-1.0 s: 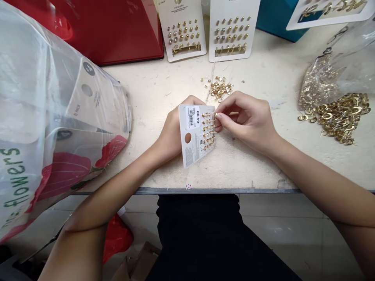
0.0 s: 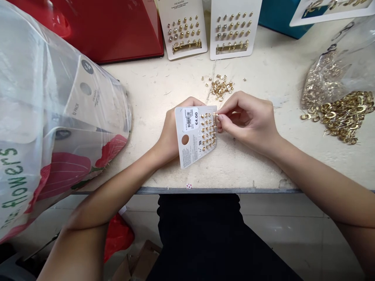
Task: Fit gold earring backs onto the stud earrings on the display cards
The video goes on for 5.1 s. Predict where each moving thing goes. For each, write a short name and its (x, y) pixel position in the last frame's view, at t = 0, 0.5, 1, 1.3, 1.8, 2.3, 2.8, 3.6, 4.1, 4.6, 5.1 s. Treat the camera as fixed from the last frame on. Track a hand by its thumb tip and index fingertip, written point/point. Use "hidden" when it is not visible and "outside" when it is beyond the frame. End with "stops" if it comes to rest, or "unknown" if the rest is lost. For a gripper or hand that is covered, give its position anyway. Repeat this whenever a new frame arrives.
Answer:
right hand: (216, 119)/(223, 122) (214, 122)/(225, 124) (216, 120)/(220, 119) (215, 120)/(219, 120) (220, 118)/(214, 124) (224, 112)/(215, 120) (215, 116)/(219, 119) (216, 123)/(219, 109) (215, 120)/(219, 111) stops

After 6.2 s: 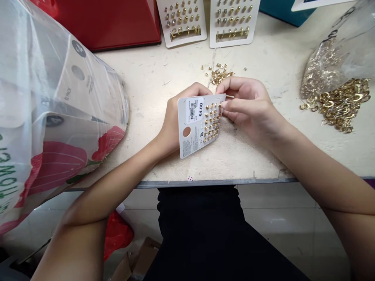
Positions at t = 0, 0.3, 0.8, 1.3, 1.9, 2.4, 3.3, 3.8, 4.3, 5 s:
white earring display card with gold studs: (200, 124) (200, 124) (197, 123) (190, 115) (194, 122) (195, 123) (199, 127) (200, 127) (198, 126) (197, 125)
left hand: (224, 107)/(210, 110) (221, 105)/(210, 110) (227, 110)/(207, 107) (215, 100)/(206, 103) (226, 105)/(207, 111) (228, 111)/(205, 113) (228, 110)/(196, 116) (224, 111)/(197, 117) (215, 113)/(217, 110) (214, 114)/(215, 108)
right hand: (217, 107)/(220, 98) (217, 108)/(219, 98) (218, 106)/(219, 94) (215, 103)/(216, 107) (219, 106)/(216, 109) (219, 105)/(220, 112) (219, 103)/(222, 112) (223, 105)/(227, 116) (233, 96)/(237, 101) (279, 81)/(280, 83)

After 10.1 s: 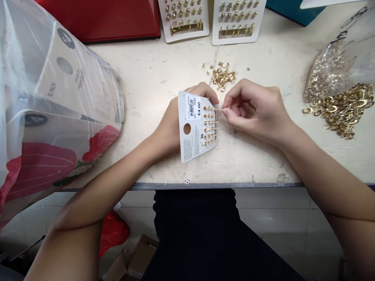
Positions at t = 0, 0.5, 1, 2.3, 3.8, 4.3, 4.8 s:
white earring display card with gold studs: (197, 125) (198, 125) (201, 124) (196, 124) (198, 126) (202, 129) (274, 87)
left hand: (216, 117)/(214, 111) (216, 116)/(215, 110) (215, 114)/(213, 99) (214, 111)/(208, 103) (214, 114)/(209, 105) (213, 103)/(207, 99) (224, 109)/(230, 105)
right hand: (225, 110)/(228, 110) (223, 112)/(226, 112) (223, 112)/(225, 113) (220, 113)/(227, 114) (218, 114)/(220, 117) (215, 133)/(212, 107) unknown

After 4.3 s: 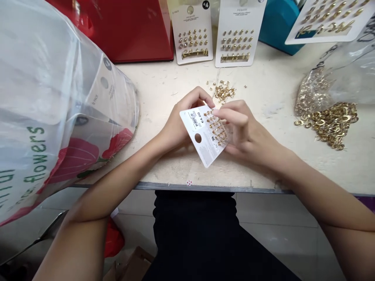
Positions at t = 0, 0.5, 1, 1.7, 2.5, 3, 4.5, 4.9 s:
white earring display card with gold studs: (205, 134) (262, 103) outside (279, 81) (268, 85) (272, 83) (209, 125) (210, 123)
small gold hoop earring: hidden hidden (211, 142) (217, 129) (226, 107) (222, 114) hidden hidden
left hand: (215, 114)/(210, 110) (224, 119)/(229, 115) (229, 113)/(233, 119) (231, 125)/(238, 130) (221, 112)/(227, 112) (216, 111)/(220, 115) (221, 121)/(216, 112) (220, 123)/(215, 112)

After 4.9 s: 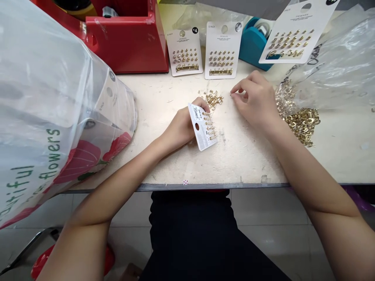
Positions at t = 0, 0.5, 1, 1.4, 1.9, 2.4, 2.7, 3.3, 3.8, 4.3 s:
white earring display card with gold studs: (203, 126) (203, 127) (203, 127) (200, 131) (202, 133) (202, 132) (203, 125) (210, 128) (217, 126) (217, 126)
small gold earring back: (231, 95) (228, 96) (230, 95) (220, 112) (218, 115) (216, 116) (216, 115) (216, 114) hidden hidden
left hand: (211, 126)/(207, 117) (211, 125)/(207, 117) (212, 123)/(208, 117) (215, 113)/(205, 114) (221, 117)/(207, 115) (223, 115)/(199, 109) (224, 114)/(200, 119) (223, 125)/(206, 125) (221, 119)/(207, 123) (222, 119)/(207, 122)
right hand: (234, 95)/(232, 97) (233, 97)/(233, 97) (232, 96)/(232, 96) (218, 114)/(223, 114) (216, 117)/(219, 117) (213, 118)/(218, 118) stops

